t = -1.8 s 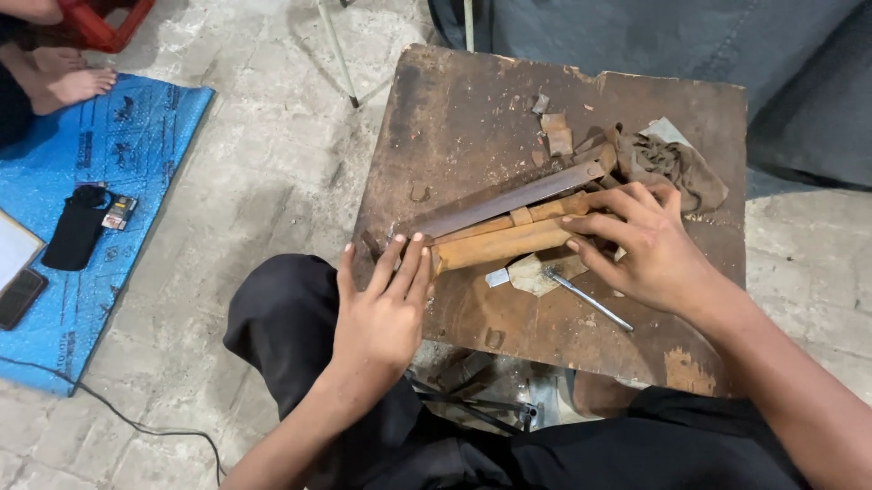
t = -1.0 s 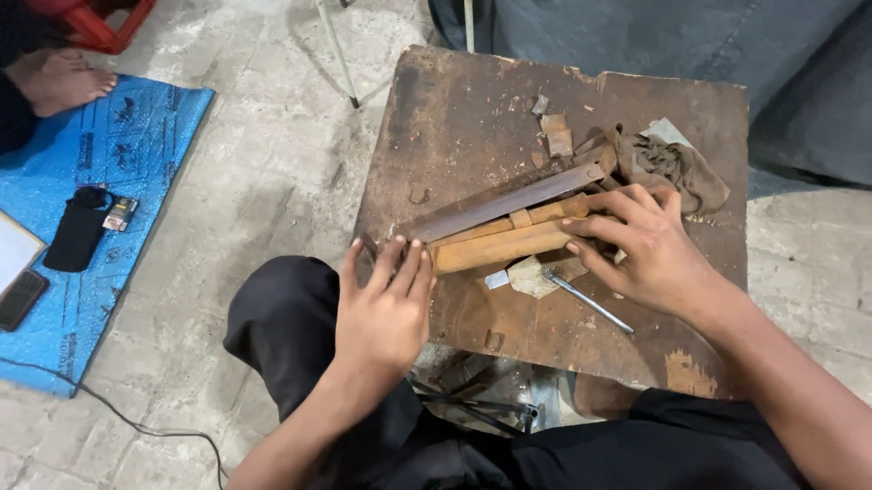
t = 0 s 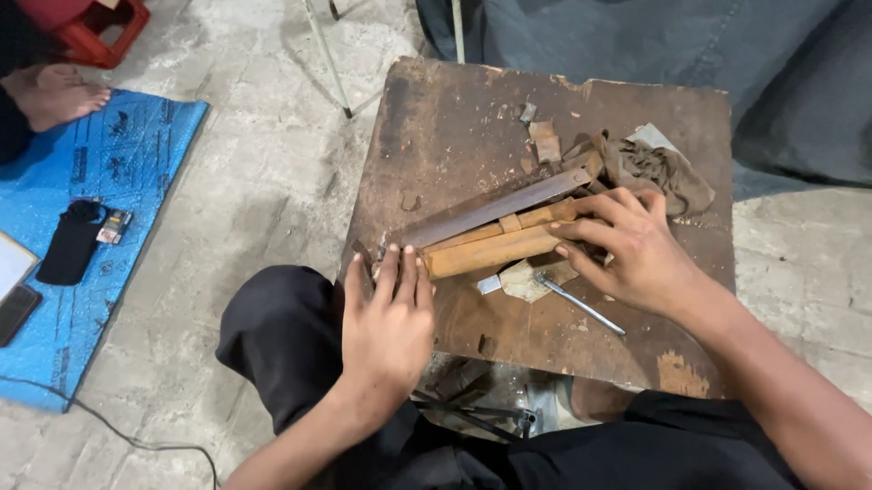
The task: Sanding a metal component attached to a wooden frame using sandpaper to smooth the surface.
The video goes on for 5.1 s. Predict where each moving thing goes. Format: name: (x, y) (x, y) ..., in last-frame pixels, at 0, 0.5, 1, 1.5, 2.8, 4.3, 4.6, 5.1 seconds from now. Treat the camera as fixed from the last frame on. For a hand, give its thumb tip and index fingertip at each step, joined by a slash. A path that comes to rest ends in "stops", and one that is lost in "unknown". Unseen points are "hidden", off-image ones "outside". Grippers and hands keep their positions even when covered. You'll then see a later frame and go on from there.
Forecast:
left hand: (426, 291)/(413, 258) (428, 276)/(419, 250) (414, 270)/(414, 243) (414, 275)/(415, 244) (368, 258)/(386, 230) (424, 285)/(422, 265) (430, 278)/(426, 262) (434, 270)/(427, 259)

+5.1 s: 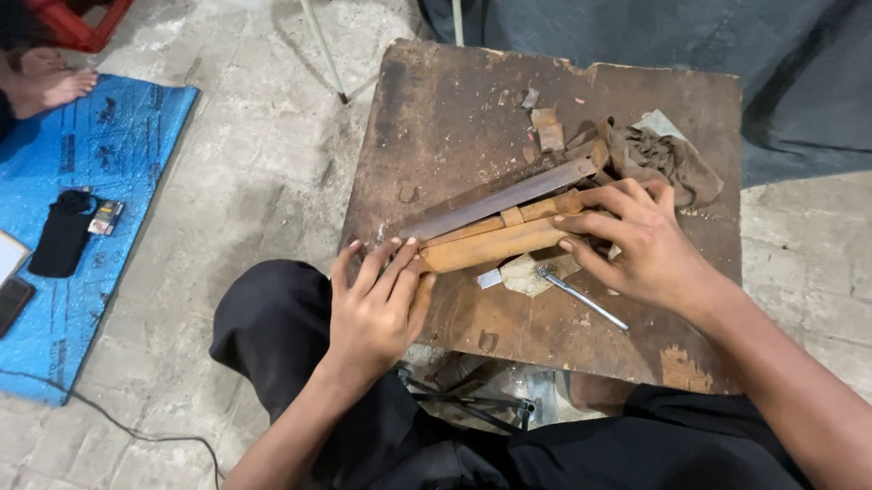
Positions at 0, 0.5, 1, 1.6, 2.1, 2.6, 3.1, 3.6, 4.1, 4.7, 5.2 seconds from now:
left hand: (429, 270)/(421, 258) (417, 272)/(423, 258) (406, 261)/(408, 253) (413, 273)/(421, 261) (413, 274)/(422, 263) (416, 287)/(425, 268) (414, 296)/(422, 260) (419, 289)/(422, 254) (418, 305)/(420, 264) (418, 294)/(418, 256) (433, 302)/(431, 267)

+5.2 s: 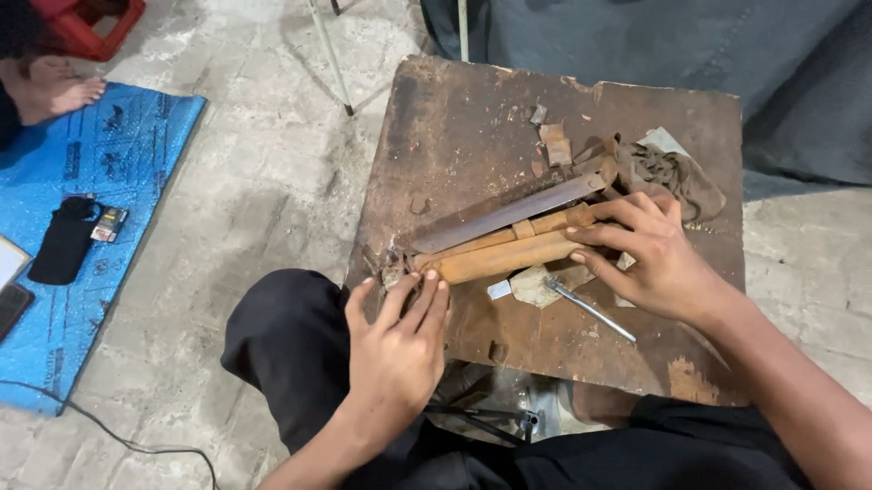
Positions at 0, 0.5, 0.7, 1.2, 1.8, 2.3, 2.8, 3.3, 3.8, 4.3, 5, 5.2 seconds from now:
small brown sandpaper piece: hidden hidden hidden (548, 247) hidden hidden (543, 242) (452, 260) (431, 257) stops
left hand: (442, 312)/(441, 276) (443, 278)/(448, 261) (490, 265)/(495, 252) (541, 270)/(553, 208) (463, 291)/(466, 216) (444, 289)/(453, 218) (420, 309)/(447, 230) (414, 289)/(442, 227) (402, 282)/(443, 219) (397, 281)/(447, 218) (404, 291)/(446, 219) (405, 292)/(446, 218)
right hand: (581, 259)/(569, 236) (580, 252)/(575, 239) (579, 251)/(577, 237) (562, 263)/(557, 239) (541, 252)/(552, 257) (568, 232)/(575, 237) (520, 264)/(521, 264) (451, 295)/(450, 284) (430, 303)/(422, 277) (430, 302)/(427, 275) (442, 293)/(434, 271) (446, 293)/(432, 263)

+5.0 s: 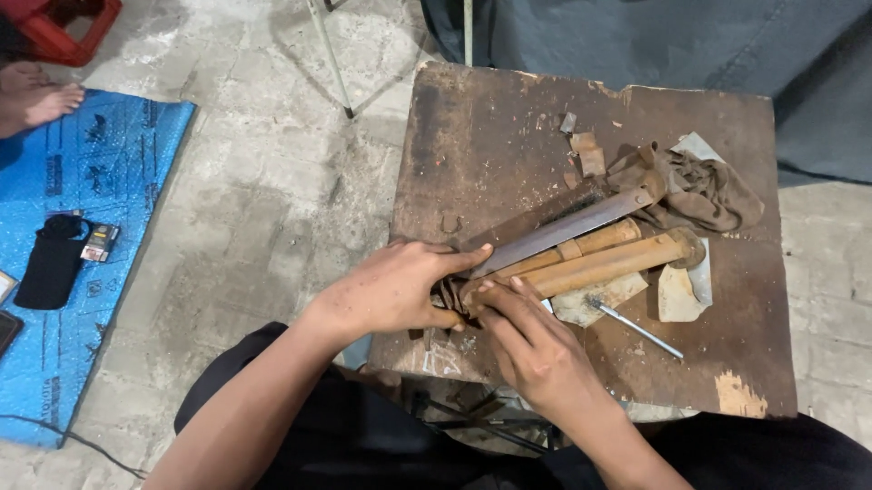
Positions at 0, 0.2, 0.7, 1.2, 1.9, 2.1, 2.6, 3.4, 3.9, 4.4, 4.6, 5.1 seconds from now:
right hand: (488, 330)/(480, 309) (490, 330)/(477, 300) (444, 385)/(439, 323) (465, 410)/(470, 344) (460, 373)/(473, 303) (458, 361)/(472, 289) (458, 369)/(485, 300) (453, 369)/(477, 301) (442, 360)/(465, 297) (445, 363)/(464, 302) (448, 360)/(467, 302) (444, 355)/(465, 295)

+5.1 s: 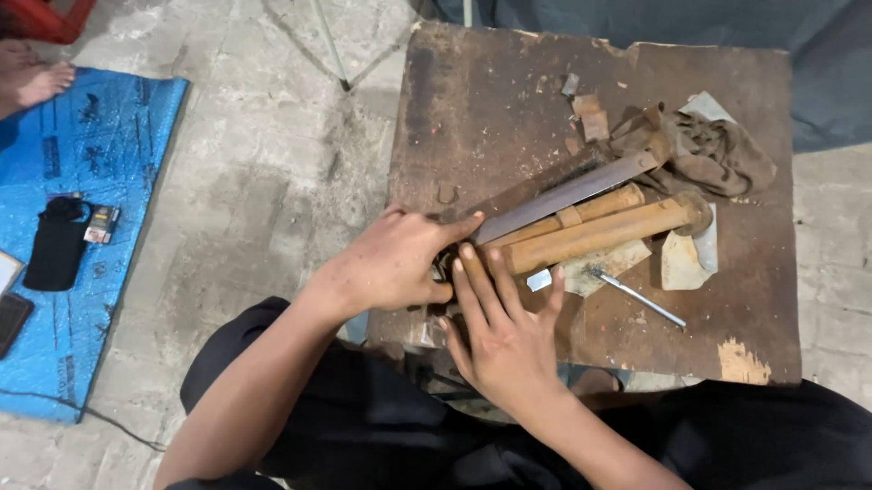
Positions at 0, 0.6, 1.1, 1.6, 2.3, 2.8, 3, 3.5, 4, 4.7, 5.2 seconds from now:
small brown sandpaper piece: hidden (477, 269) (563, 241) (654, 212) (614, 229) (615, 233) (613, 233) (608, 241) (603, 241) stops
left hand: (437, 286)/(476, 215) (446, 287)/(478, 212) (453, 290)/(475, 214) (455, 288)/(476, 212) (448, 290)/(474, 212) (447, 290)/(474, 212) (447, 292)/(474, 212) (451, 294)/(474, 213) (460, 288)/(471, 223) stops
right hand: (443, 325)/(464, 264) (464, 328)/(500, 260) (561, 281)/(595, 224) (618, 257)/(658, 208) (619, 282)/(600, 233) (609, 266)/(603, 238) (609, 269)/(600, 243) (625, 263)/(604, 240) (601, 264)/(597, 239) (566, 271)/(583, 237) (577, 272)/(594, 236)

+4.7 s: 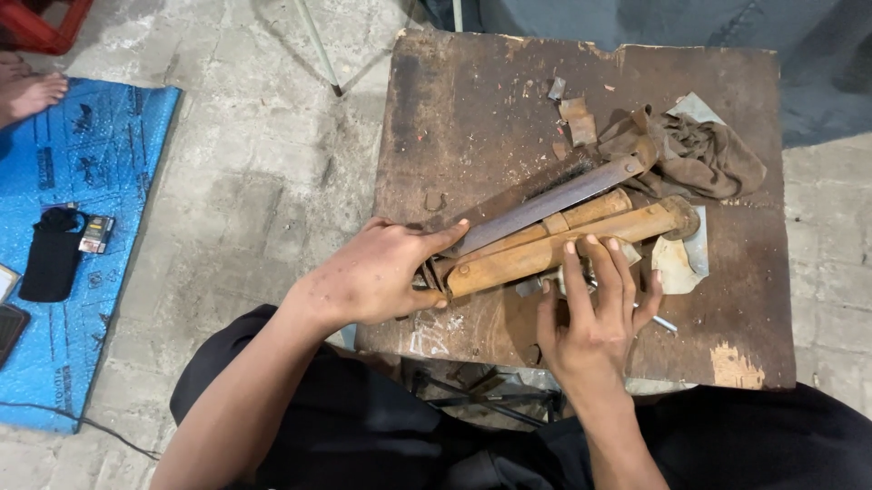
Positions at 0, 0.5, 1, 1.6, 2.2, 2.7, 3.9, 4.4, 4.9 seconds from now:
right hand: (550, 276)/(565, 243) (561, 277)/(577, 241) (513, 316)/(498, 272) (565, 294)/(553, 234) (530, 306)/(528, 253) (527, 307)/(516, 253) (555, 301)/(525, 254) (596, 294)/(578, 233) (507, 314)/(494, 259)

